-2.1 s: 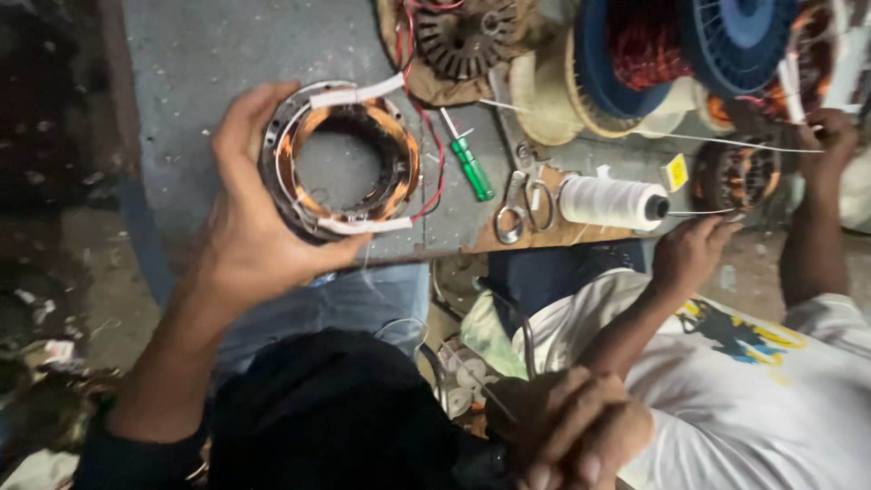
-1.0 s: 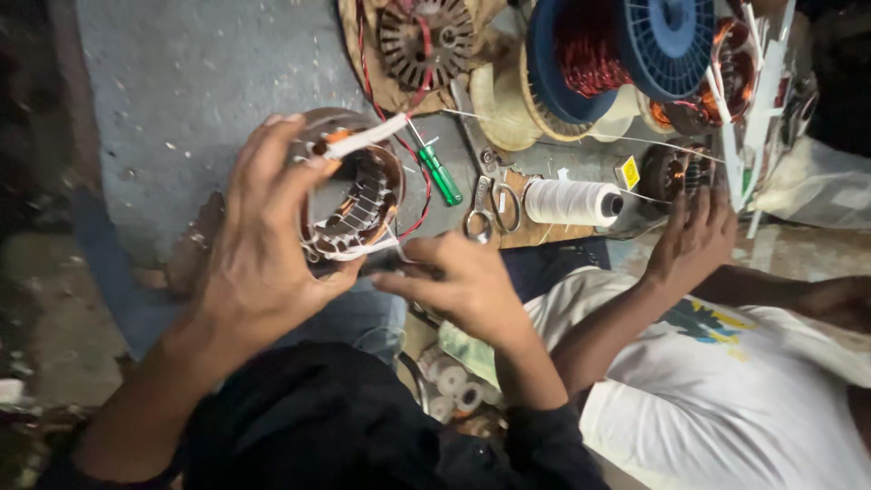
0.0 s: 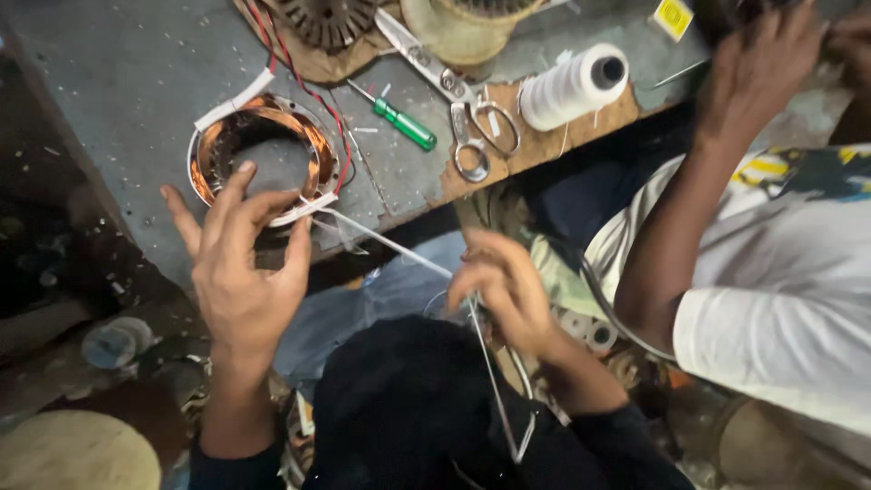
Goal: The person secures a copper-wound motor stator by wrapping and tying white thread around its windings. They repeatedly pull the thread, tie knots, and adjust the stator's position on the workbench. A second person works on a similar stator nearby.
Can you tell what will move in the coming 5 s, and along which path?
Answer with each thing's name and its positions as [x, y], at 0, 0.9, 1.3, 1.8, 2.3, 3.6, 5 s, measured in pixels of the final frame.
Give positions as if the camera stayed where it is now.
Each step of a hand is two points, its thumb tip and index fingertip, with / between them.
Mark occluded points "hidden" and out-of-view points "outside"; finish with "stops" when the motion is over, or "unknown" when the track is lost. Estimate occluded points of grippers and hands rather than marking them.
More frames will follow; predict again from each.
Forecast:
length of white lacing thread: [442, 272] [410, 307] [364, 297] [420, 322] [407, 320] [407, 333] [389, 332]
left hand: [306, 218]/[279, 198] [296, 220]/[294, 213] [296, 221]/[294, 217] [306, 212]/[287, 213] [304, 215]/[290, 221] [285, 224]/[280, 206] [304, 229]/[150, 133]
right hand: [479, 306]/[458, 266] [368, 263]/[358, 254] [326, 238]/[326, 227] [329, 221]/[337, 213] [339, 240]/[333, 241] [353, 302]/[315, 282] [339, 257]/[339, 238]

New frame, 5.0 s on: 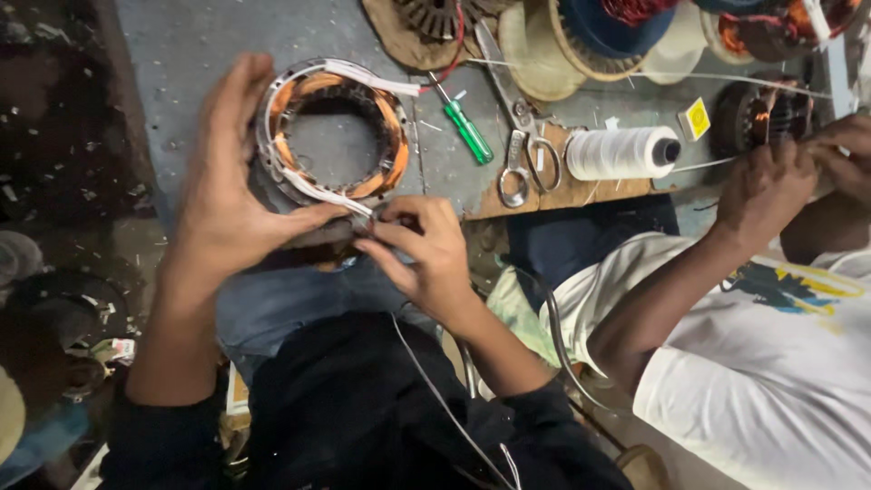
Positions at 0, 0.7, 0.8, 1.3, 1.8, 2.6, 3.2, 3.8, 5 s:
copper-wound motor stator: [333, 139] [332, 139] [324, 139] [326, 137] [330, 144] [381, 158] [378, 157] [341, 136] [344, 140]
length of white lacing thread: [401, 333] [504, 271] [418, 262] [398, 265] [478, 384] hidden hidden hidden hidden
left hand: [347, 210]/[243, 67] [348, 208]/[256, 58] [349, 213]/[229, 55] [349, 214]/[202, 48] [330, 225]/[248, 83] [385, 239]/[348, 136] [384, 232]/[348, 129] [336, 213]/[261, 56] [339, 221]/[356, 229]
right hand: [366, 247]/[377, 228] [426, 28]/[436, 25] [308, 13]/[318, 6] [366, 75]/[374, 46] [505, 405]/[508, 363] [503, 201]/[491, 190] [445, 201]/[408, 181] [393, 226]/[382, 209] unknown

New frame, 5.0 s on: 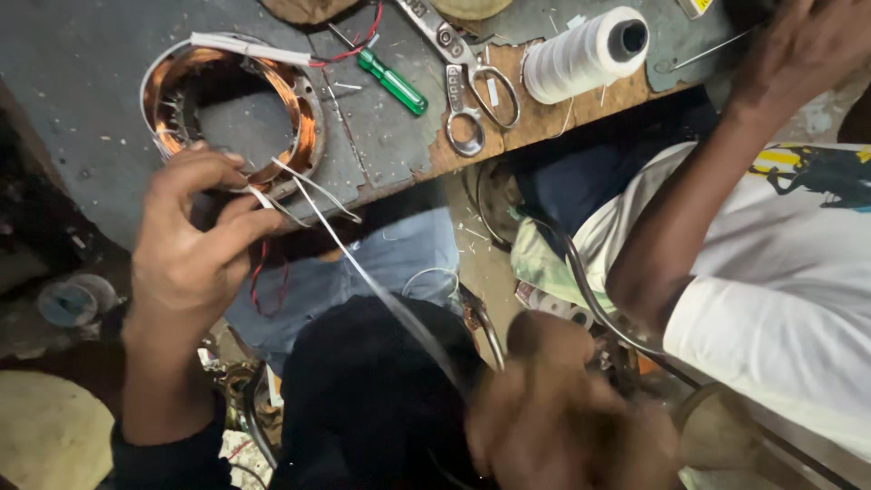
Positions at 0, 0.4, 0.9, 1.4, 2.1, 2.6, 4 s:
copper-wound motor stator: [234, 116] [232, 118] [234, 113] [236, 113] [243, 114] [264, 121] [233, 107]
length of white lacing thread: hidden [406, 317] [367, 296] [352, 255] [366, 258] [384, 270] hidden
left hand: [264, 206]/[277, 212] [263, 206]/[271, 209] [229, 225]/[278, 214] [243, 217]/[283, 219] [294, 182]/[281, 152] [280, 193]/[282, 167] [288, 190]/[239, 129]

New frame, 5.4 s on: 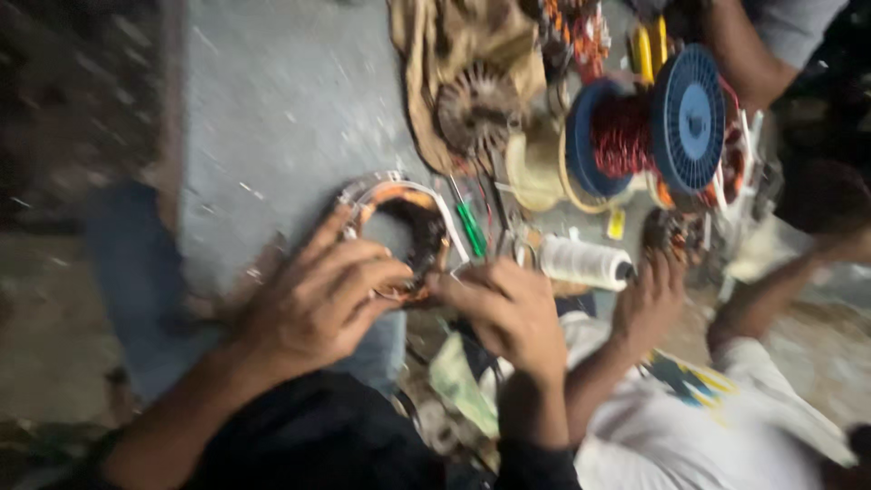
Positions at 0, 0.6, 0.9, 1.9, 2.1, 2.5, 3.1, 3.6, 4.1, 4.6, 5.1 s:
copper-wound motor stator: [395, 238] [392, 238] [382, 242] [373, 240] [373, 243] [379, 244] [366, 243] [361, 242] [361, 241] [374, 241] [404, 255]
length of white lacing thread: hidden [434, 320] [448, 392] [392, 386] [416, 373] [433, 401] [418, 389] [389, 400] [372, 409] [418, 417] [406, 372]
left hand: [392, 304]/[400, 270] [388, 295]/[398, 283] [367, 301]/[379, 295] [358, 299]/[370, 296] [361, 302]/[374, 296] [383, 314]/[387, 296] [386, 317]/[389, 308] [372, 318]/[365, 298] [370, 318]/[368, 293] [376, 317]/[375, 282] [403, 318]/[370, 210]
right hand: [453, 313]/[435, 283] [453, 422]/[443, 412] outside [394, 415]/[395, 377] [437, 456]/[412, 445] [431, 338]/[427, 314] [404, 333]/[400, 323] [388, 343]/[373, 329] [393, 347]/[361, 344] [489, 401]/[482, 368] [543, 411]/[544, 402]

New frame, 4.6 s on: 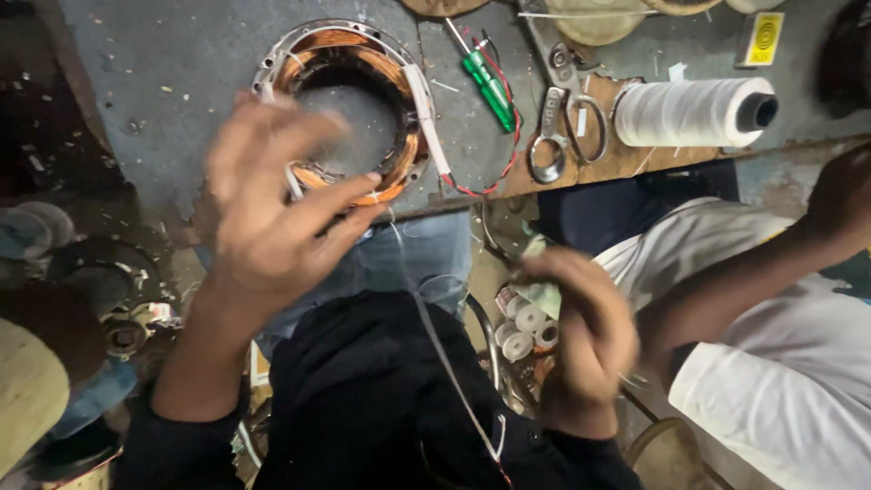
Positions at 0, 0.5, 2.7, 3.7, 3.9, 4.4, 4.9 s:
copper-wound motor stator: [343, 116] [369, 124] [342, 39] [334, 96] [333, 97] stops
length of white lacing thread: [433, 327] [402, 277] hidden [492, 286] [455, 250] [455, 275] [475, 249]
left hand: [375, 214]/[347, 169] [405, 212]/[272, 56] [419, 119]/[385, 1] [356, 186]/[349, 157] [356, 184]/[349, 163] [354, 190]/[357, 168] [356, 182]/[357, 167]
right hand: [527, 307]/[515, 266] [598, 318]/[596, 307] unknown

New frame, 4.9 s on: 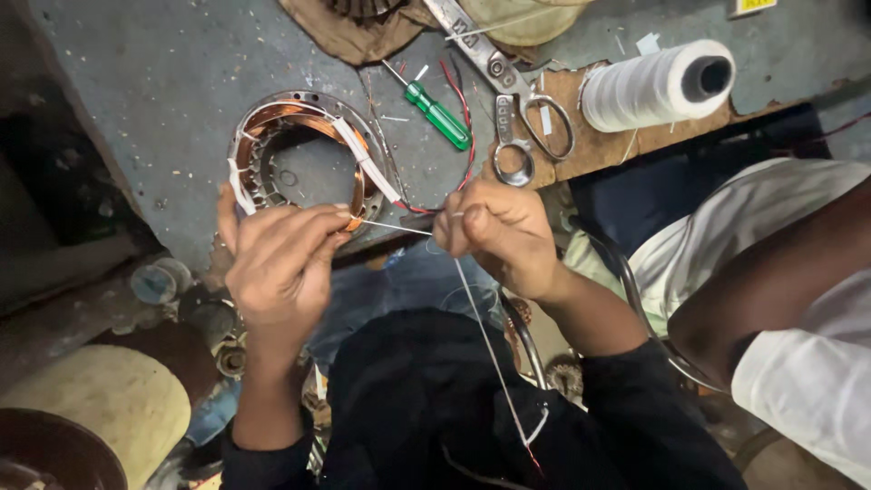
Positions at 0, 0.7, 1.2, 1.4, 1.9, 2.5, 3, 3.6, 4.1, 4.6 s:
copper-wound motor stator: [306, 163] [316, 162] [314, 158] [308, 161] [318, 162] [304, 170] [308, 169] [355, 176] [334, 176] [346, 165]
length of white lacing thread: [460, 272] [436, 307] [386, 300] [426, 382] [531, 262] [454, 265] [419, 249] [444, 254] [431, 125] [432, 254]
left hand: [346, 228]/[341, 216] [353, 220]/[339, 208] [360, 217]/[338, 199] [358, 223]/[333, 179] [377, 235]/[385, 222] [364, 230]/[302, 203] [370, 224]/[175, 158] [392, 213]/[338, 196] [374, 222]/[332, 173] [377, 207]/[319, 146]
right hand: [475, 218]/[469, 242] [474, 261]/[453, 284] [397, 318]/[395, 310] [376, 344]/[384, 336] [532, 196]/[540, 185] [425, 87]/[432, 61] [588, 419]/[541, 384] [558, 212]/[556, 203] [482, 190]/[450, 183] [461, 215]/[435, 209]

